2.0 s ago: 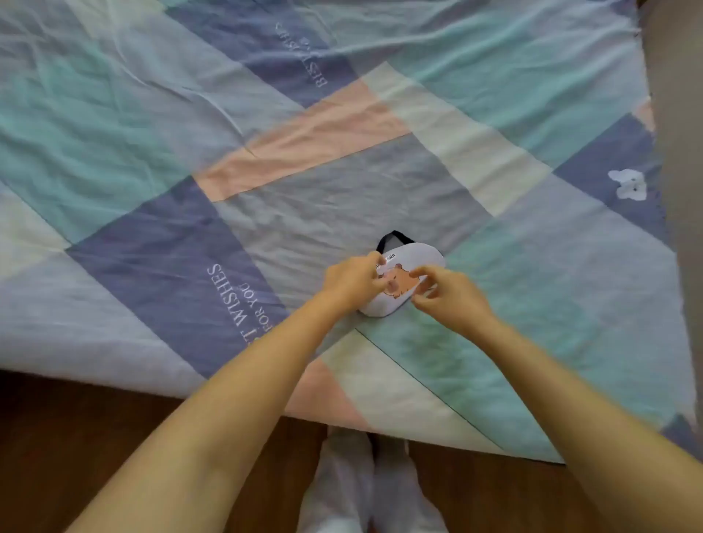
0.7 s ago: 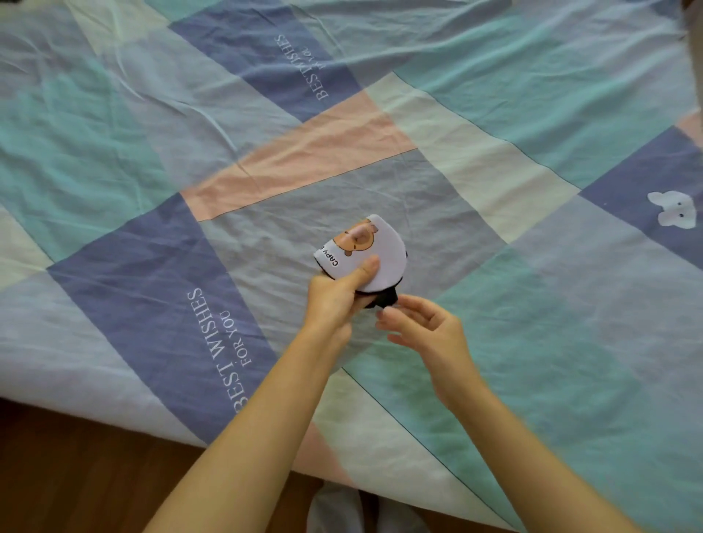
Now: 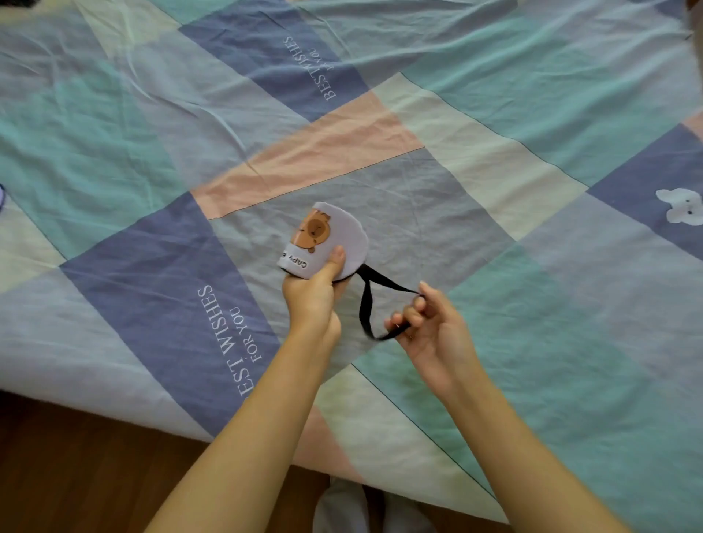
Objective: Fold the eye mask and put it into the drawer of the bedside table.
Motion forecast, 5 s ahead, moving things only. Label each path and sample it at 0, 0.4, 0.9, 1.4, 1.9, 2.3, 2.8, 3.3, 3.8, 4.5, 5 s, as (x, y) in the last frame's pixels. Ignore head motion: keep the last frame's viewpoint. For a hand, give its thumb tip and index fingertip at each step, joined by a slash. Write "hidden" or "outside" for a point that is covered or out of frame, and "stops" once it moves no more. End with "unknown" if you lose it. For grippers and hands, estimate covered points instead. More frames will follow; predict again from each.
white capybara eye mask: (326, 242) (333, 246) (327, 257) (361, 268) (395, 306) (405, 300) (405, 306) (339, 276) (36, 353) outside outside
left hand: (342, 251)/(325, 240) (341, 253)/(336, 243) (338, 261)/(333, 254) (369, 276)/(363, 261) (392, 311)/(398, 299) (422, 333)/(377, 270) (388, 315)/(379, 246) (288, 273)/(294, 309) outside outside outside
right hand: (417, 285)/(420, 307) (427, 275)/(410, 272) (449, 281)/(456, 245) (393, 302)/(420, 255) (390, 318)/(398, 286) (407, 292)/(406, 283) (414, 293)/(407, 285) (354, 266)/(347, 260) (21, 369)/outside outside outside

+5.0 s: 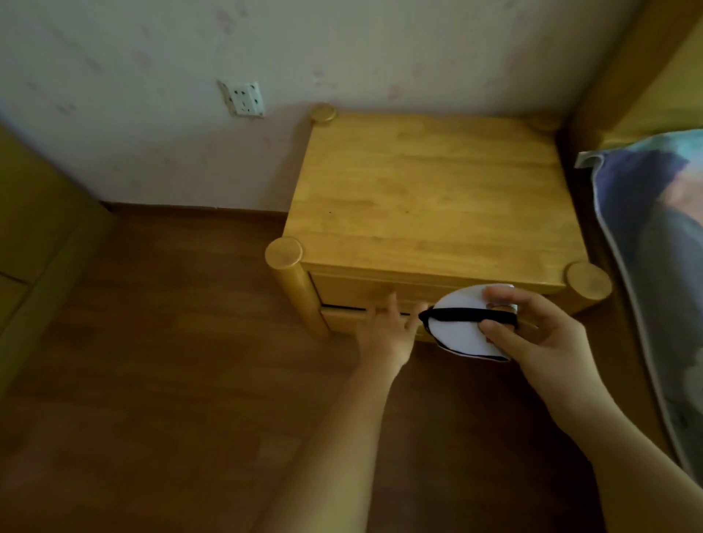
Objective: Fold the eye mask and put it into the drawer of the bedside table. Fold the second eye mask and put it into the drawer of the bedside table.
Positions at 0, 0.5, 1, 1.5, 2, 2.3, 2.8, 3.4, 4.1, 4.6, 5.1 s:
white capybara eye mask: (470, 322) (481, 313) (501, 325) (469, 347) (457, 345) (467, 347) stops
wooden bedside table drawer: (423, 295) (423, 298) (414, 324) (413, 345) stops
left hand: (419, 307)/(392, 289) (384, 285)/(397, 304) (396, 314)/(364, 350) (429, 345)/(423, 338) (438, 346)/(438, 329) (435, 346)/(424, 344) outside outside unknown
right hand: (488, 325)/(488, 291) (497, 314)/(497, 287) (517, 327)/(522, 301) (471, 350)/(466, 331) (468, 355)/(453, 346) (505, 338)/(492, 324) outside unknown

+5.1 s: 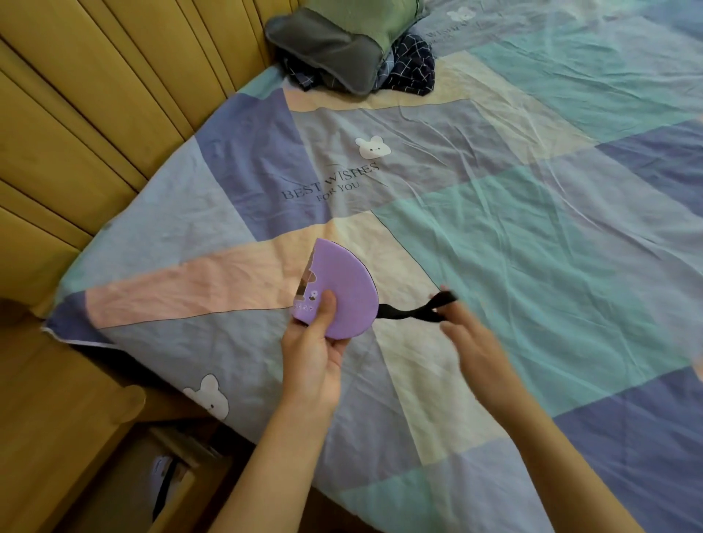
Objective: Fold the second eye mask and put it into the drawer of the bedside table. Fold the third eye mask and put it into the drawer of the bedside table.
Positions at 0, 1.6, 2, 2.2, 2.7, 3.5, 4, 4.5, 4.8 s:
purple cartoon eye mask: (337, 291) (92, 500) outside outside outside outside hidden hidden hidden
left hand: (330, 292)/(322, 275) (111, 459)/(142, 432) outside outside outside outside unknown
right hand: (446, 315)/(420, 307) (162, 491)/(130, 468) outside outside outside outside unknown

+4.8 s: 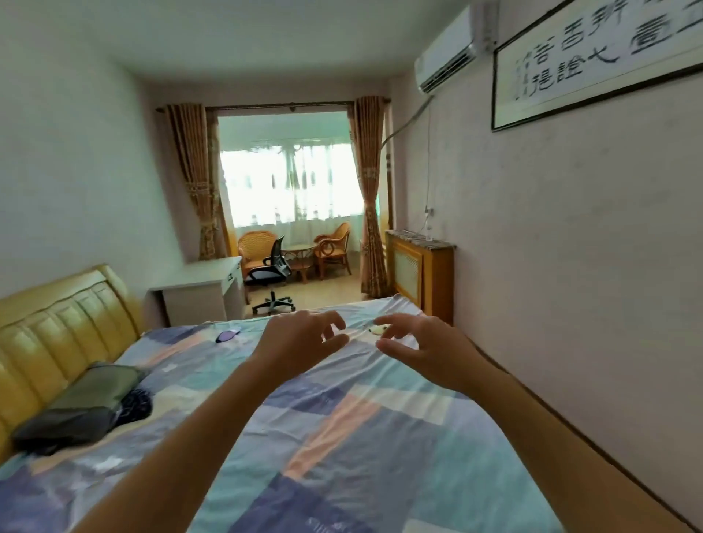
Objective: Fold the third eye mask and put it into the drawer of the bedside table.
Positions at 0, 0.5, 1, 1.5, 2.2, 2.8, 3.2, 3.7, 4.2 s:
light green eye mask: (380, 329) (380, 329) (380, 329) (380, 329) (380, 329) (380, 329) (380, 329) (390, 331) (396, 317)
left hand: (351, 334)/(347, 324) (602, 281)/(588, 274) (673, 257)/(659, 256) (622, 250)/(611, 251) (521, 245)/(516, 248) (448, 266)/(445, 269) (409, 288)/(408, 290) (390, 325)/(387, 332) (392, 302)/(387, 301)
right hand: (375, 343)/(371, 321) (654, 281)/(637, 269) outside/(700, 259) (672, 251)/(658, 247) (546, 236)/(539, 236) (456, 253)/(452, 255) (415, 273)/(413, 276) (398, 313)/(390, 315) (399, 308)/(389, 308)

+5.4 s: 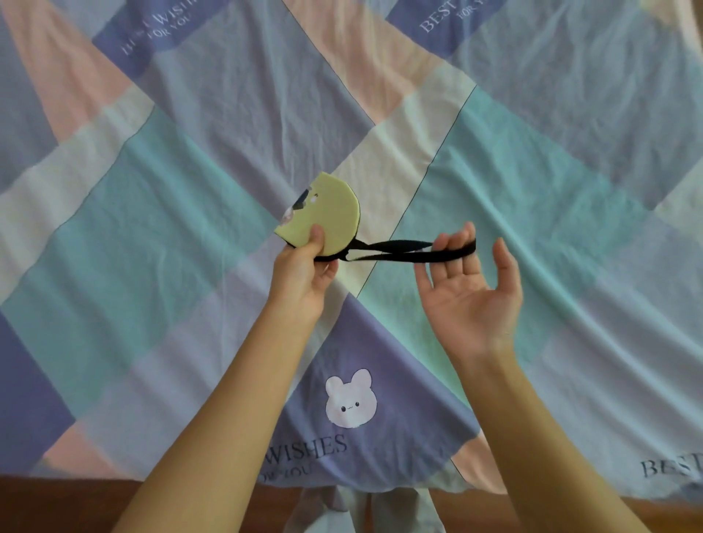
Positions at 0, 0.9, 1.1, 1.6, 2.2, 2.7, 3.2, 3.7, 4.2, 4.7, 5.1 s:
light green eye mask: (323, 215) (372, 255) (385, 287) (377, 272) (349, 258) hidden hidden hidden hidden hidden hidden
left hand: (321, 227)/(319, 220) (363, 249)/(356, 226) (375, 285)/(382, 258) (378, 263)/(368, 247) (348, 279)/(343, 239) unknown
right hand: (486, 239)/(465, 227) (382, 293)/(419, 229) (376, 308)/(405, 247) (395, 273)/(386, 260) (338, 284)/(335, 247) unknown

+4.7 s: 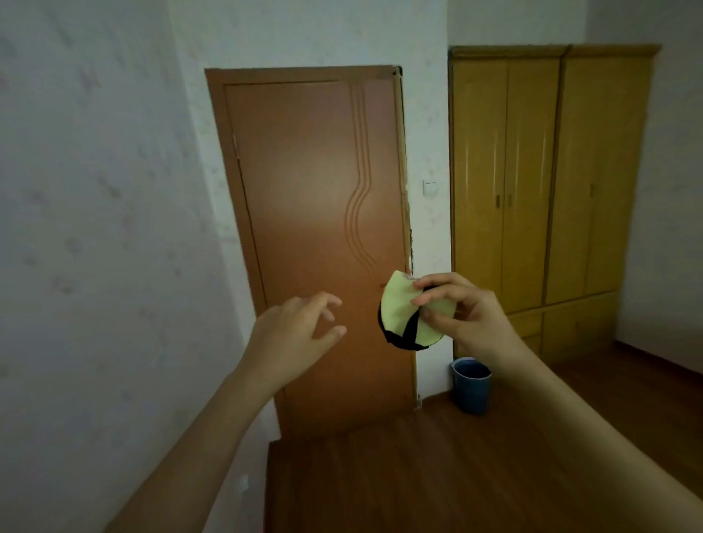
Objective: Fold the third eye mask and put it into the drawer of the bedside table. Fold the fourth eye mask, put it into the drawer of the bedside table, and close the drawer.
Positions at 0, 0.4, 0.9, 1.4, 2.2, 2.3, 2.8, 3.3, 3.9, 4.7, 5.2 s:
light green eye mask: (415, 311) (464, 263) (536, 234) (653, 245) outside outside outside outside outside hidden hidden
left hand: (348, 324)/(345, 297) (423, 266)/(425, 254) (518, 240)/(521, 228) (634, 255)/(645, 245) outside outside outside outside outside outside outside
right hand: (424, 315)/(413, 307) (473, 270)/(465, 264) (545, 242)/(538, 237) (664, 255)/(658, 248) outside outside outside outside outside outside outside

